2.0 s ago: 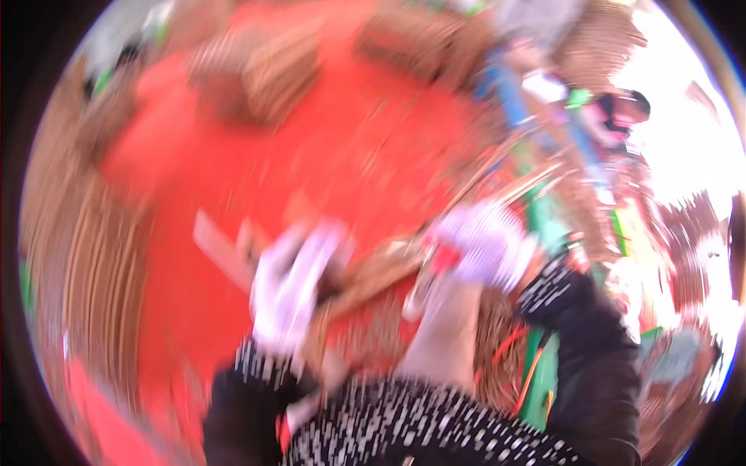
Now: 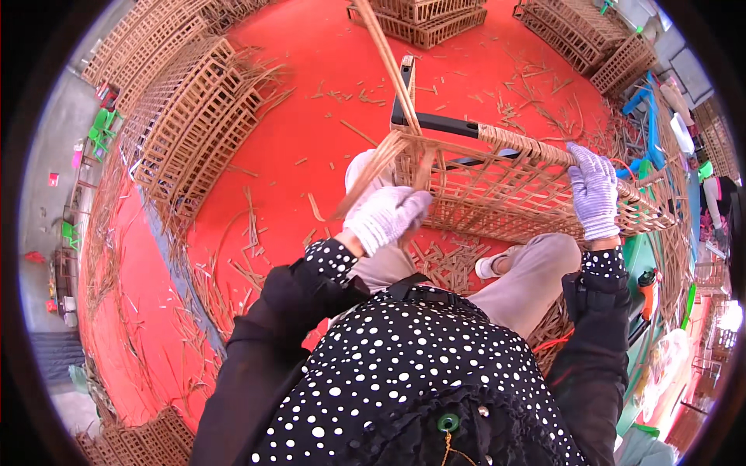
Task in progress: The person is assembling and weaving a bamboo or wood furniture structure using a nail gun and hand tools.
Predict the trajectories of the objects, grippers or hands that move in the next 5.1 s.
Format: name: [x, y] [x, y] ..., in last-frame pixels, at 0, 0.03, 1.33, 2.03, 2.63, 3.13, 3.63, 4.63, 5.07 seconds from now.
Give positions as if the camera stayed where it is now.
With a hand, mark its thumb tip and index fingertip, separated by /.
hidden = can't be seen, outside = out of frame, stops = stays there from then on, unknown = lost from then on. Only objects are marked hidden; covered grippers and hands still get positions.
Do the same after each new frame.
woven wicker basket frame: [513, 189] [515, 190] [488, 190] [495, 199] [482, 205] [588, 213] [576, 204] [483, 170] [494, 170]
flat tan weaving strip: [422, 175] [434, 175] [532, 160] [534, 185] [492, 179] [482, 133] [473, 100] [498, 99] [511, 98]
left hand: [429, 196]/[419, 201] [441, 200]/[431, 220] [485, 176]/[463, 143] [479, 243]/[466, 202] [495, 250]/[468, 221] [467, 213]/[448, 201] [453, 168]/[443, 153] [473, 149]/[450, 116] [486, 180]/[455, 154]
right hand: [574, 168]/[572, 146] [574, 168]/[572, 146] [597, 113]/[587, 130] [619, 125]/[630, 199] [526, 60]/[535, 100] [471, 119]/[489, 132] [465, 151]/[470, 150] [527, 71]/[533, 101] [556, 110]/[562, 157]

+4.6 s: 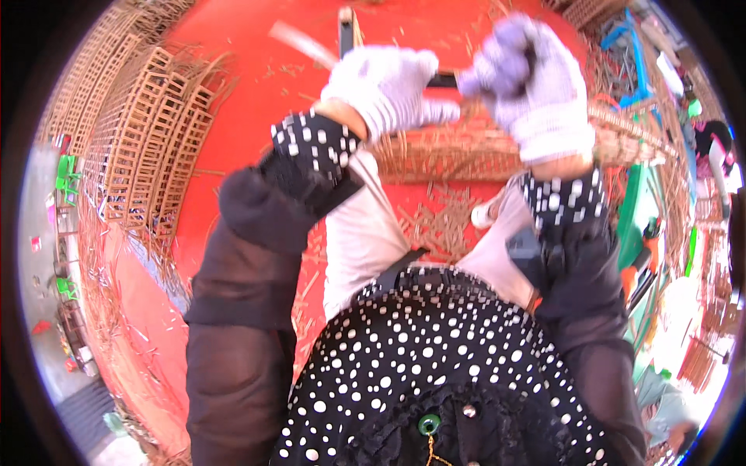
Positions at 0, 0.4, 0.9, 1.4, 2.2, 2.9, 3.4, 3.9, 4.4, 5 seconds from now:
woven wicker basket frame: [466, 140] [481, 142] [487, 163] [508, 155] [555, 197] [549, 200] [536, 187] [542, 200] [531, 226] [514, 232]
flat tan weaving strip: [480, 54] [501, 54] [465, 30] [477, 107] [513, 168] [534, 215] [488, 225] [518, 194] [526, 231] [530, 236]
left hand: [451, 115]/[416, 78] [472, 156]/[429, 126] [490, 178]/[444, 161] [496, 174]/[449, 169] [542, 240]/[503, 240] [512, 218]/[500, 213] [512, 256]/[487, 257] [555, 217]/[539, 221] [575, 234]/[556, 238] [591, 252]/[583, 241]
right hand: [514, 14]/[526, 54] [567, 71]/[580, 139] [524, 31]/[541, 92] [497, 126]/[487, 89] [532, 247]/[557, 225] [539, 244]/[547, 220] [541, 245]/[550, 213] [539, 247]/[550, 215] [549, 259]/[561, 234] [550, 262]/[562, 237]

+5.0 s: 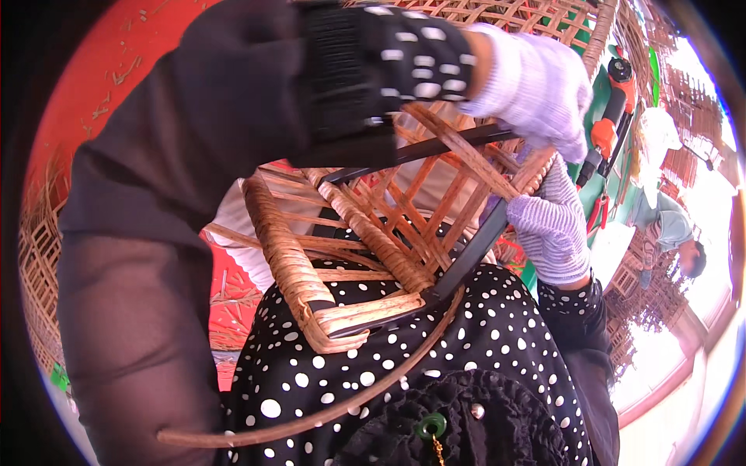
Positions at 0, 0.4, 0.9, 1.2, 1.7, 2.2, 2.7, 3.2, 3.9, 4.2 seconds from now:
woven wicker basket frame: [437, 157] [446, 143] [451, 129] [445, 128] [431, 133] [427, 137] [442, 75] [441, 100] [446, 92] [438, 81]
orange and black nail gun: [611, 114] [611, 114] [611, 114] [611, 114] [611, 114] [611, 114] [611, 114] [640, 124] [645, 266] [639, 245]
flat tan weaving strip: [464, 149] [474, 163] [526, 136] [526, 135] [528, 123] [545, 139] [489, 173] hidden hidden hidden
left hand: [570, 159]/[552, 138] [523, 158]/[488, 144] [513, 180]/[494, 179] [507, 176]/[505, 179] [507, 177]/[507, 177] [511, 167]/[509, 168] [490, 157]/[485, 161] [524, 150]/[517, 147] [537, 149]/[527, 143] [534, 151]/[525, 148]
right hand: [512, 204]/[517, 137] [518, 196]/[520, 135] [515, 189]/[525, 139] [582, 144]/[582, 136] [516, 128]/[527, 126] [569, 97]/[561, 97] [625, 156]/[629, 152] [632, 111]/[629, 111] [616, 326]/[623, 310] [623, 321]/[627, 297]

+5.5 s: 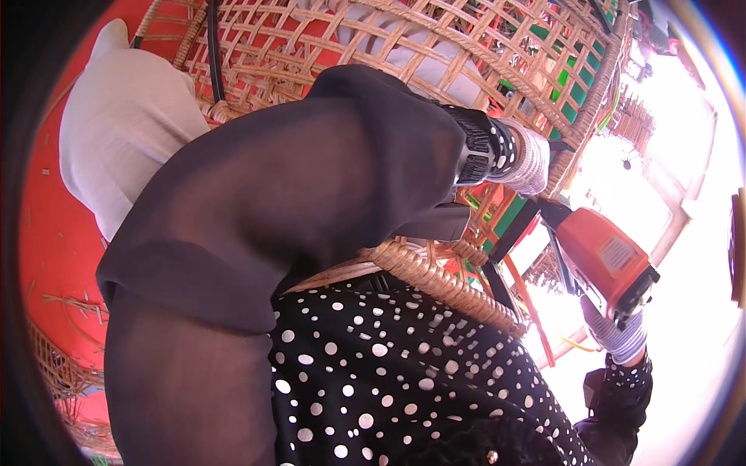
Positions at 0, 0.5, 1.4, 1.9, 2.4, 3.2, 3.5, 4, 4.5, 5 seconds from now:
woven wicker basket frame: [431, 82] [451, 94] [550, 125] [527, 123] [510, 89] [473, 74] [463, 76] [596, 39] stops
red-handled pruning shears: [531, 219] [531, 219] [531, 219] [538, 215] [560, 269] [538, 238] [532, 237] [552, 235] stops
orange and black nail gun: [600, 259] [592, 190] [579, 132] stops
flat tan weaving strip: hidden hidden [520, 131] [551, 124] [540, 136] [511, 174] [512, 179] [538, 103] [704, 288] [599, 253]
left hand: [513, 186]/[509, 178] [506, 179]/[499, 167] [526, 170]/[507, 151] [543, 156]/[508, 164] [529, 164]/[506, 162] [515, 175]/[495, 182] [519, 183]/[500, 197] [528, 98]/[516, 97] [598, 354]/[605, 349] [568, 365]/[577, 366]
right hand: [587, 303]/[594, 280] [580, 176]/[585, 172] [540, 204]/[545, 202] [517, 213]/[527, 207] [523, 266]/[504, 251] [517, 245]/[505, 245] [517, 242]/[502, 244] [538, 239]/[540, 217] [563, 201]/[602, 202] [570, 262]/[588, 267]

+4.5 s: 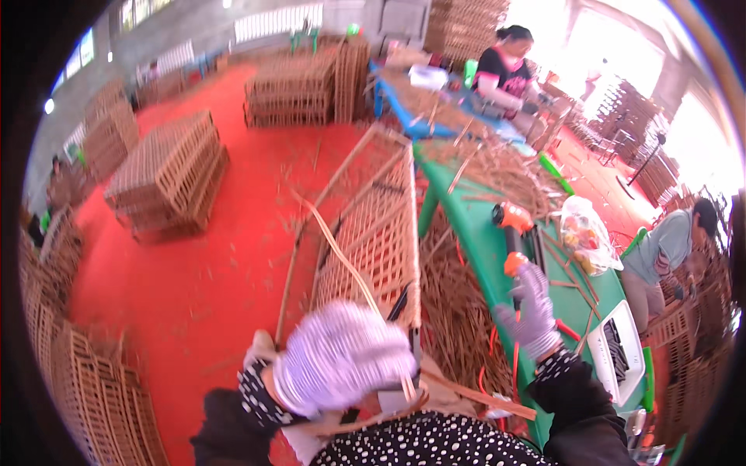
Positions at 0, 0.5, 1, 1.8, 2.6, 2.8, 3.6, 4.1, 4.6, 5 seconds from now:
woven wicker basket frame: [361, 256] [361, 256] [361, 256] [361, 256] [361, 256] [361, 256] [361, 256] [378, 228] [366, 228] [365, 231]
flat tan weaving strip: [350, 266] [554, 299] [588, 329] [595, 327] [580, 317] [561, 304] [534, 292] [539, 298] stops
left hand: [382, 370]/[406, 367] [506, 423]/[528, 416] [501, 429]/[525, 426] outside/[588, 431] outside/[584, 413] unknown
right hand: [502, 307]/[518, 271] [548, 335]/[556, 320] [570, 343]/[576, 334] [564, 347]/[568, 340] [550, 343]/[555, 335] [530, 341]/[534, 333] [505, 338]/[506, 327] [507, 343]/[510, 333] stops

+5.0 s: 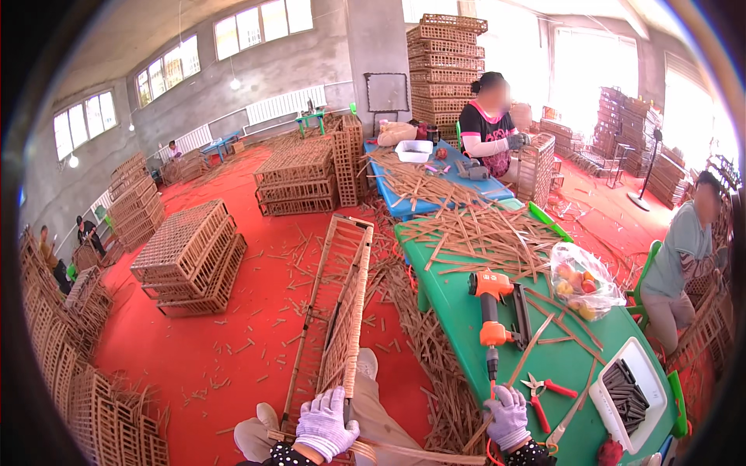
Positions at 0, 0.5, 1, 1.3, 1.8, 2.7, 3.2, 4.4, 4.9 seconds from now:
woven wicker basket frame: [338, 320] [344, 329] [324, 353] [324, 351] [325, 362] [358, 342] [336, 366] stops
flat tan weaving strip: [518, 367] [515, 388] [538, 375] [553, 369] hidden hidden hidden hidden hidden
left hand: [354, 423]/[338, 388] [327, 443]/[313, 405] [241, 412]/[241, 386] [243, 395]/[234, 379] [236, 404]/[230, 388] [251, 410]/[244, 397] [240, 412]/[234, 412] [251, 421]/[249, 419] [255, 420]/[244, 392]
right hand: [485, 415]/[487, 406] [486, 420]/[488, 411] [513, 405]/[516, 396] [533, 396]/[533, 388] [549, 391]/[542, 372] [428, 389]/[419, 369] [409, 401]/[400, 384] [372, 360]/[371, 320] unknown

